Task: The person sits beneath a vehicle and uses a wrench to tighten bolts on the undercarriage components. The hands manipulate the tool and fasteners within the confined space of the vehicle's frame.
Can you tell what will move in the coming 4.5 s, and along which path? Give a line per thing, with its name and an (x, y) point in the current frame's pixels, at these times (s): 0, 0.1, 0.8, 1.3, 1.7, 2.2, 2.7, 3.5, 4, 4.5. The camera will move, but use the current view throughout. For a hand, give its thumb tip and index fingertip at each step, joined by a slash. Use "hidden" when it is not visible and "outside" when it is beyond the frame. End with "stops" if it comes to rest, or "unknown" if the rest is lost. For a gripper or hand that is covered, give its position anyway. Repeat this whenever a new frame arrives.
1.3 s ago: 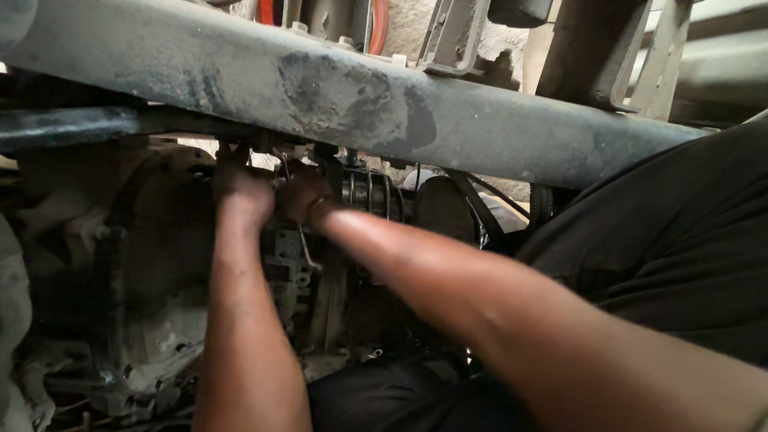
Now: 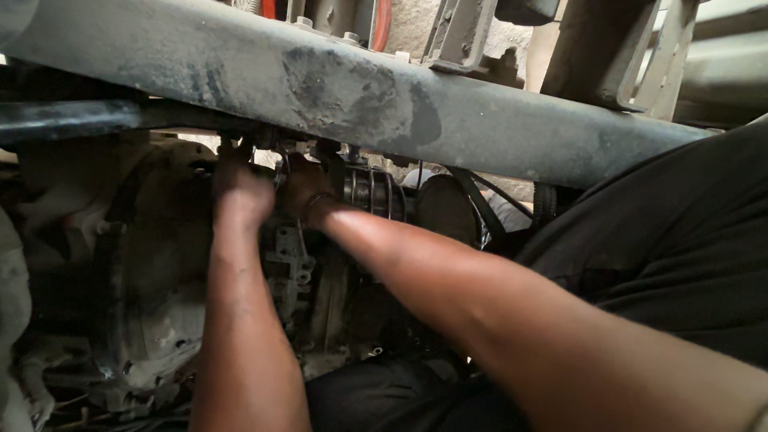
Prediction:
silver offset ring wrench: (295, 214) (299, 209) (301, 206) (286, 215) (288, 215) (290, 216) (296, 214) (312, 183) (300, 202) (288, 220)
left hand: (257, 174)/(232, 146) (257, 175)/(233, 149) (252, 176)/(239, 149) (254, 176)/(242, 146) (246, 179)/(240, 153) (252, 174)/(244, 152) (257, 175)/(244, 149) (255, 178)/(245, 161) (261, 179)/(252, 163) (262, 181)/(248, 151)
right hand: (277, 190)/(286, 172) (283, 194)/(287, 188) (290, 189)/(287, 175) (271, 189)/(278, 175) (296, 164)/(295, 167) (279, 192)/(288, 179) (284, 199)/(290, 190) (291, 177)/(288, 176) (302, 174)/(304, 171) (281, 200)/(288, 184)

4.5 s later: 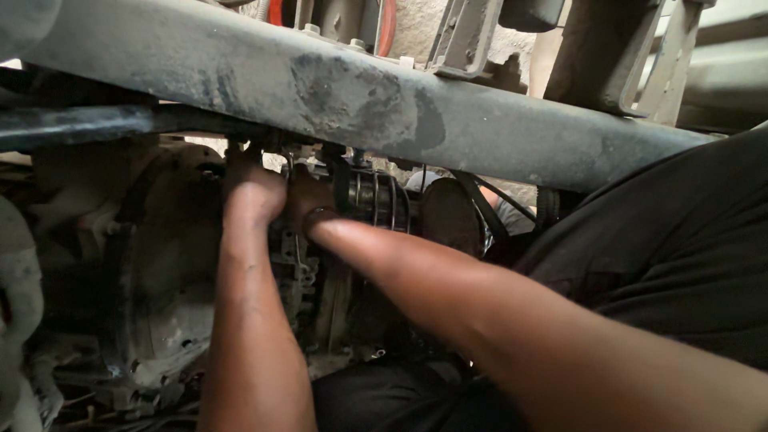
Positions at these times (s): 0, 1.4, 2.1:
silver offset ring wrench: (294, 221) (295, 217) (312, 211)

